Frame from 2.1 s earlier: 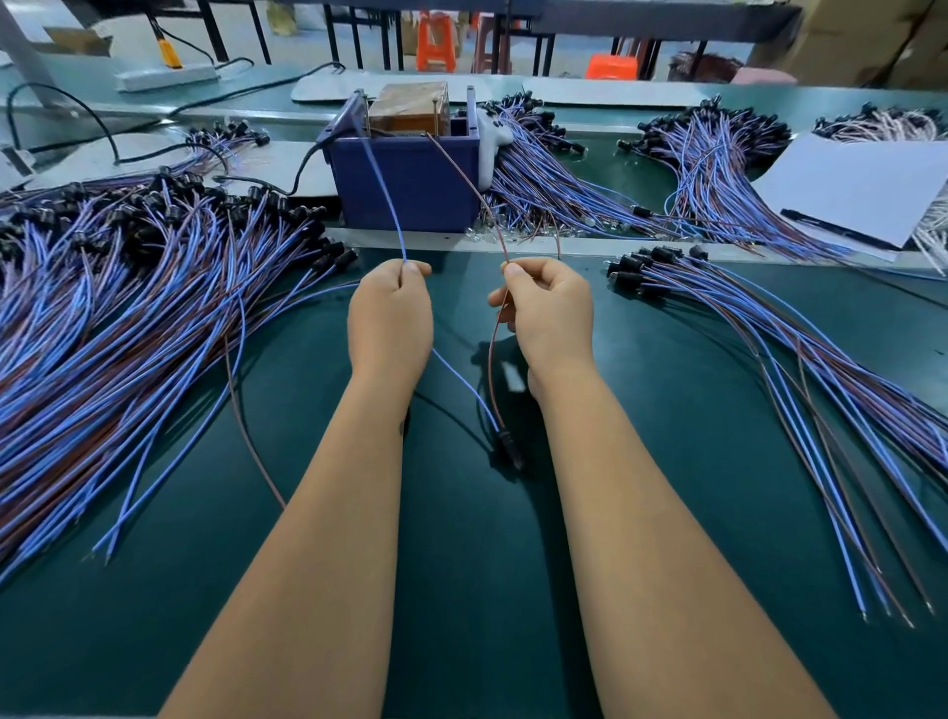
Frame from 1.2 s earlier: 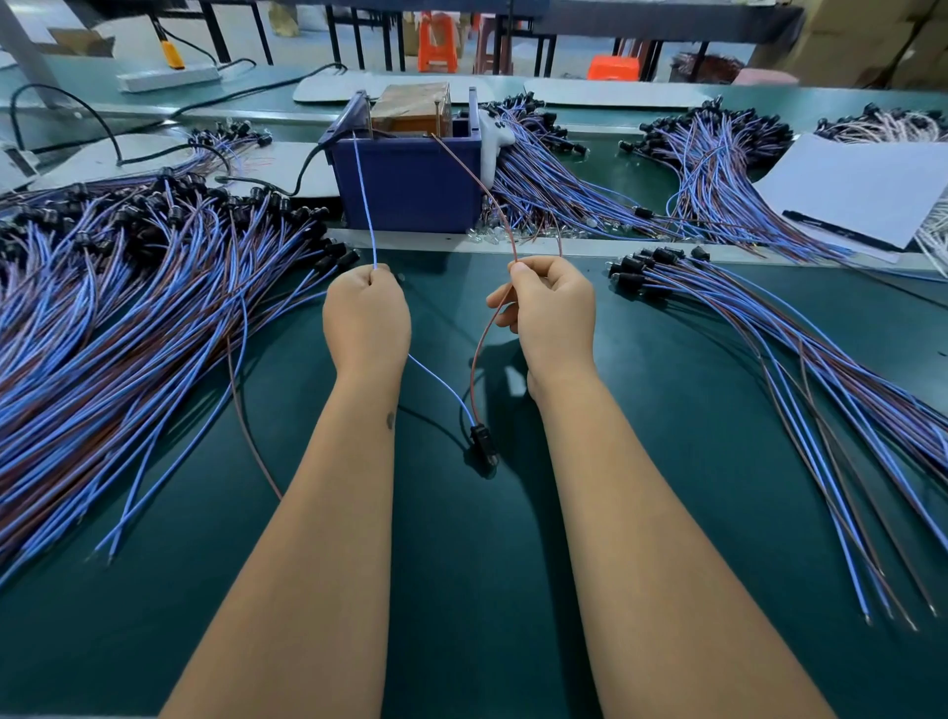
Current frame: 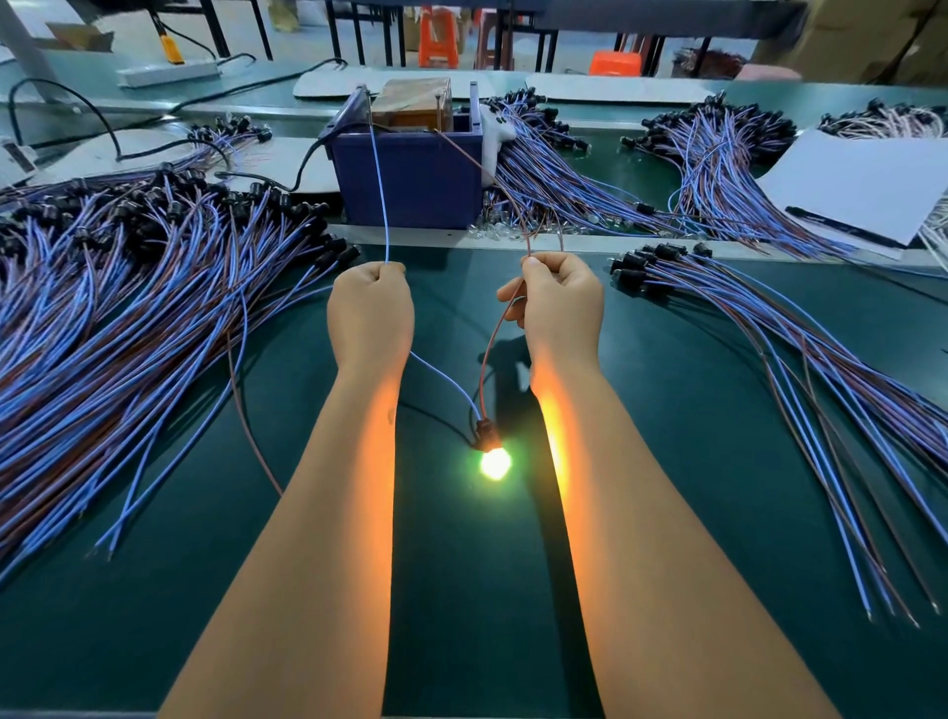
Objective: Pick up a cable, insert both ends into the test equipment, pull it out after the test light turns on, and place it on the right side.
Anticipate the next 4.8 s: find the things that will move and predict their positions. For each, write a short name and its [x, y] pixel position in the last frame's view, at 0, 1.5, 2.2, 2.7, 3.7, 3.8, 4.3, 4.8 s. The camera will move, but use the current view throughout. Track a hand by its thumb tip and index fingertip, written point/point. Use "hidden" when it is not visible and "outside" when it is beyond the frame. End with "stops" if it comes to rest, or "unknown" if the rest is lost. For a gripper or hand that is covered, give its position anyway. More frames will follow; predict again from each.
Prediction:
blue and brown cable with bulb socket: [419, 359] [496, 239] [545, 353] [559, 346] [727, 360] stops
blue and brown cable with bulb socket: hidden hidden [259, 316] [259, 316] [297, 295] [299, 298] [347, 296] [528, 293]
left hand: [388, 280]/[401, 270] [449, 239]/[483, 267] [527, 359]/[557, 357] [531, 364]/[569, 364] [376, 311]/[359, 273] [379, 310]/[360, 272] [433, 271]/[466, 253] [553, 339]/[553, 380]
right hand: [535, 264]/[522, 264] [531, 227]/[520, 218] [560, 269]/[587, 237] [565, 278]/[565, 250] [479, 305]/[460, 305] [482, 305]/[464, 308] [483, 298]/[465, 304] [518, 267]/[508, 256]

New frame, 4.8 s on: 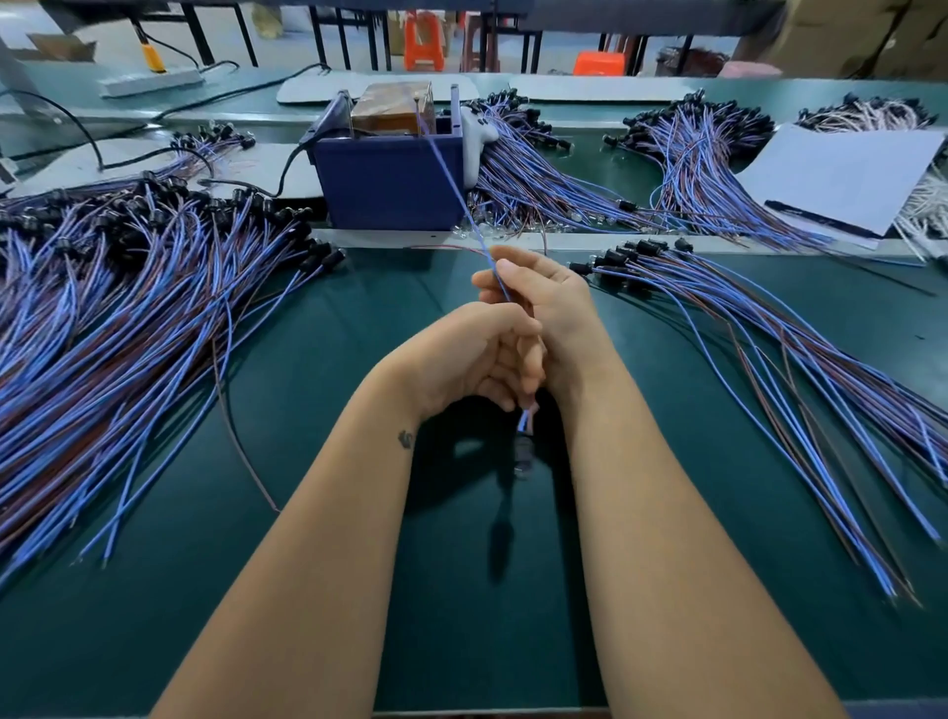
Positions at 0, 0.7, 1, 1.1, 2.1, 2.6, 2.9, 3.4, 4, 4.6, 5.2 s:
blue and brown cable with bulb socket: [504, 291] [447, 276] [426, 337] [410, 348] [399, 339] [395, 335] [394, 332] [393, 330] [393, 329] [422, 319] [428, 292]
left hand: [534, 336]/[534, 376] [451, 278]/[475, 289] [399, 277]/[425, 277] [383, 280]/[412, 271] [361, 274]/[370, 240] [355, 272]/[360, 242] [355, 269]/[353, 240] [353, 268]/[350, 242] [356, 270]/[357, 242] [414, 271]/[430, 276] [401, 252]/[398, 256]
right hand: [499, 266]/[489, 256] [461, 291]/[453, 293] [497, 275]/[486, 277] [505, 269]/[495, 268] [500, 270]/[491, 248] [496, 270]/[490, 248] [495, 268]/[488, 247] [495, 268]/[487, 247] [493, 268]/[484, 247] [457, 286]/[444, 276] [433, 305]/[436, 314]

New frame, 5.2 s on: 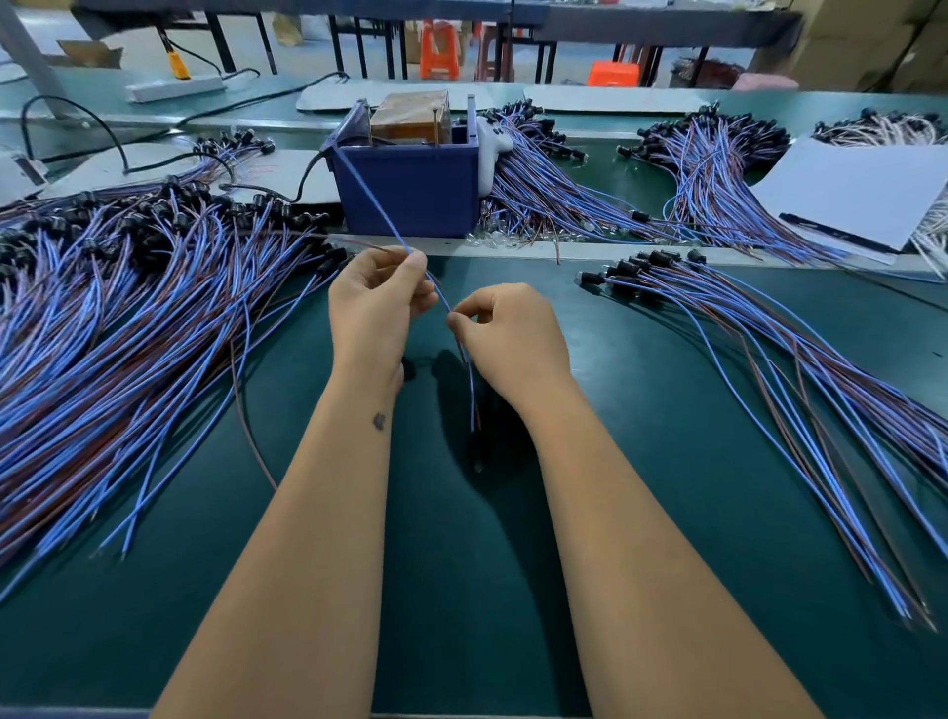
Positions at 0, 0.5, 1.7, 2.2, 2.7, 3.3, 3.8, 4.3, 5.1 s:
blue and brown cable with bulb socket: [443, 299] [496, 287] [729, 361] hidden hidden hidden hidden hidden hidden
blue and brown cable with bulb socket: hidden hidden hidden hidden [276, 348] [335, 323] [466, 270] [351, 264] [455, 285]
left hand: [417, 258]/[414, 263] [487, 279]/[496, 291] [515, 329]/[535, 323] [361, 308]/[345, 280] [353, 317]/[335, 289] [417, 238]/[434, 226] [437, 254]/[465, 281] [377, 262]/[398, 256] [464, 299]/[489, 263]
right hand: [447, 312]/[449, 320] [524, 292]/[499, 265] [723, 304]/[697, 295] [482, 309]/[466, 302] [483, 310]/[464, 310] [475, 255]/[426, 275] [502, 259]/[485, 252] [448, 359]/[393, 347] [479, 276]/[466, 280]

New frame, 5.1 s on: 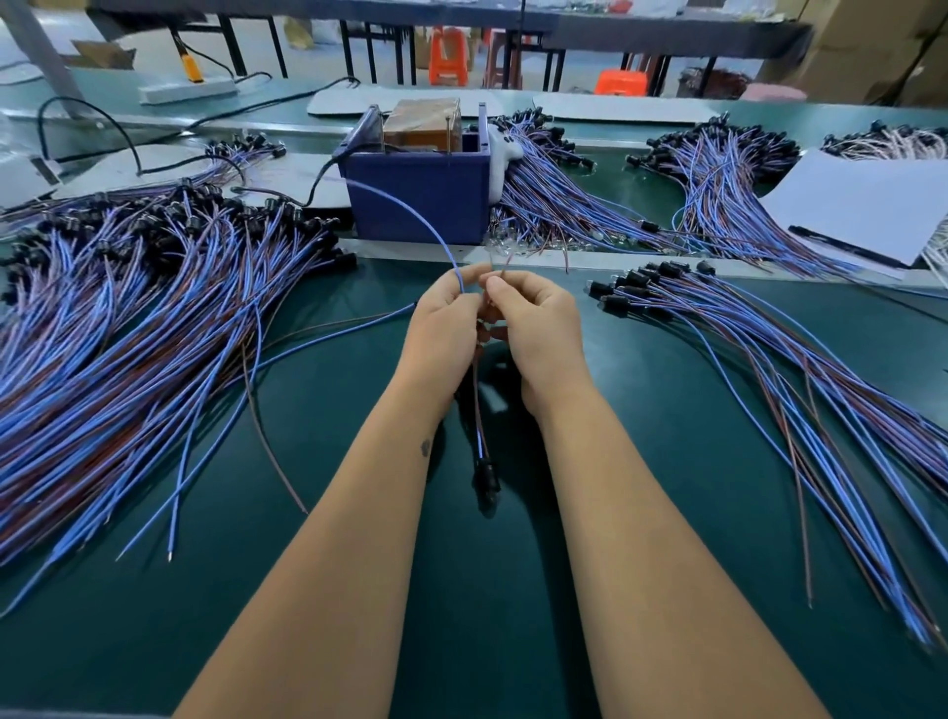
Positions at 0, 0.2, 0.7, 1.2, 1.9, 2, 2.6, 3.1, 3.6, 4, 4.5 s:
blue and brown cable with bulb socket: [465, 293] [424, 289] [433, 283] [425, 279] [453, 282] [458, 283] [428, 271] [495, 288] [553, 376] [674, 411] [751, 416]
left hand: [474, 307]/[500, 272] [420, 300]/[443, 277] [422, 296]/[451, 284] [413, 296]/[440, 279] [447, 293]/[472, 286] [453, 291]/[477, 283] [407, 253]/[416, 266] [476, 277]/[490, 289] [508, 371]/[547, 371] [513, 359]/[549, 365] [438, 307]/[455, 288]
right hand: [489, 285]/[477, 288] [512, 280]/[496, 281] [487, 278]/[472, 274] [485, 280]/[468, 277] [472, 285]/[455, 292] [466, 290]/[452, 303] [455, 299]/[451, 327] [559, 277]/[543, 248] [565, 322]/[547, 285] [655, 334]/[619, 296] [587, 297]/[571, 284]

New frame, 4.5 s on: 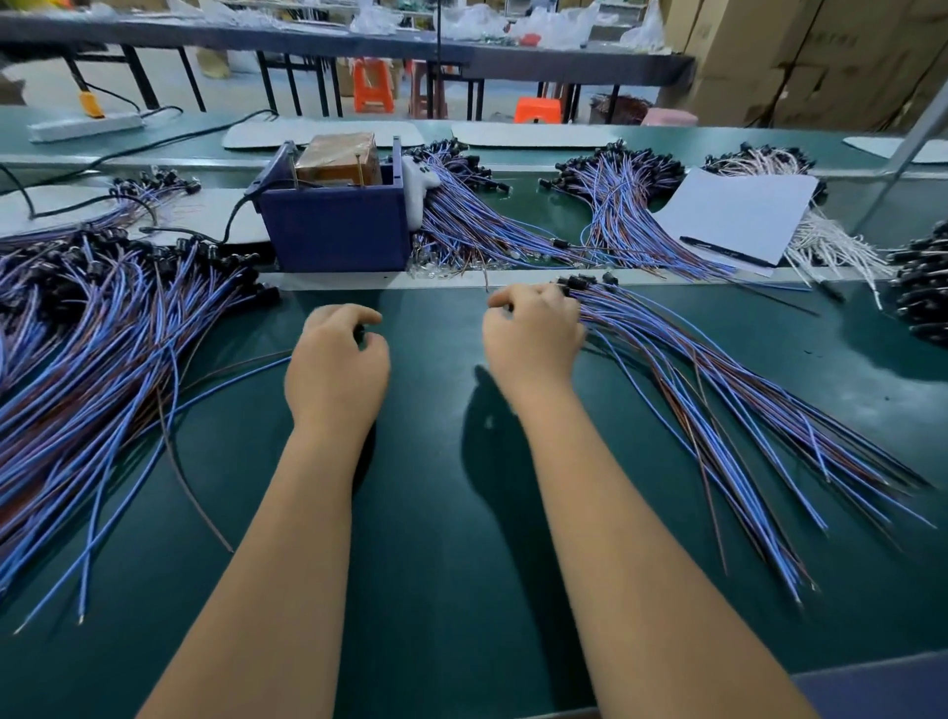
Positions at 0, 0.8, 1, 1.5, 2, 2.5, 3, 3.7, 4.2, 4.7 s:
blue and brown cable with bulb socket: [193, 402] [256, 396] [287, 375] [429, 328] [432, 324] [420, 319] [447, 323] [388, 358] [400, 326] [401, 348]
left hand: [362, 334]/[378, 314] [348, 273]/[377, 261] [414, 280]/[445, 340] [456, 339]/[451, 384] [394, 300]/[423, 294] [364, 288]/[406, 282] [281, 323]/[277, 308] [332, 300]/[370, 302] [395, 315]/[427, 314] [395, 310]/[418, 292]
right hand: [502, 314]/[488, 302] [422, 293]/[382, 305] [426, 286]/[384, 302] [445, 331]/[440, 308] [413, 328]/[410, 309] [421, 317]/[418, 289] [427, 317]/[425, 300] [360, 392]/[362, 396] [410, 322]/[381, 324] [404, 341]/[385, 323]

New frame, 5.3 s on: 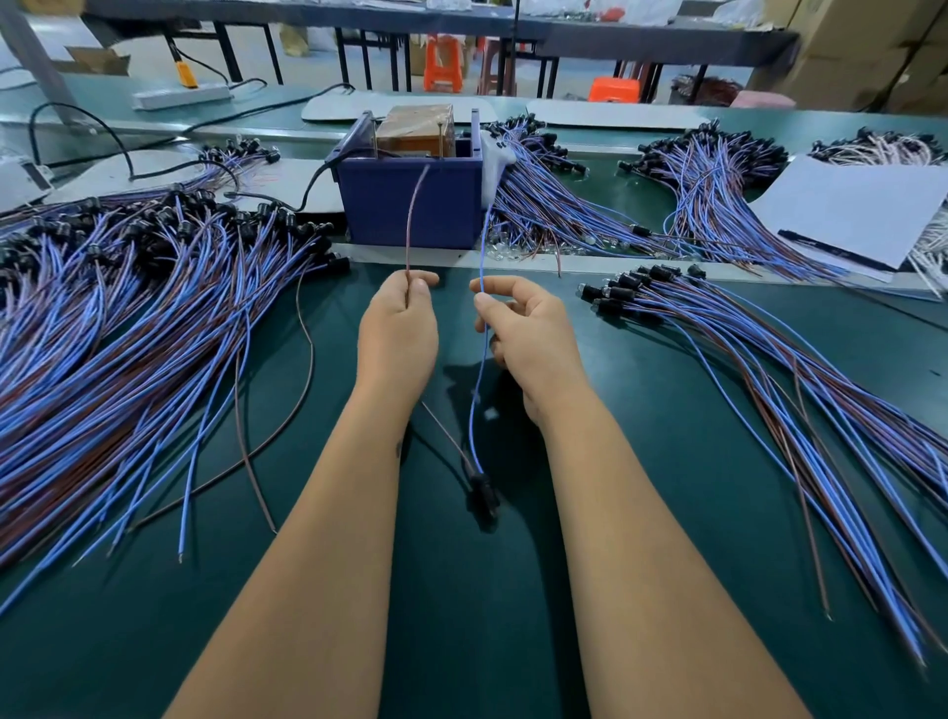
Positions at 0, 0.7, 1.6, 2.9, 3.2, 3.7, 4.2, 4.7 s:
blue and brown cable with bulb socket: [486, 329] [487, 318] [483, 313] [484, 310] [464, 310] [451, 269] [590, 369] [725, 395]
left hand: [411, 281]/[439, 283] [375, 271]/[392, 261] [352, 264]/[364, 250] [406, 273]/[420, 265] [454, 284]/[465, 290] [380, 252]/[403, 275] [576, 383]/[611, 364] [486, 328]/[504, 312]
right hand: [480, 296]/[470, 286] [483, 296]/[466, 294] [483, 296]/[467, 298] [475, 289]/[459, 290] [460, 305]/[454, 316] [495, 289]/[486, 285] [618, 290]/[591, 277] [624, 273]/[608, 267]

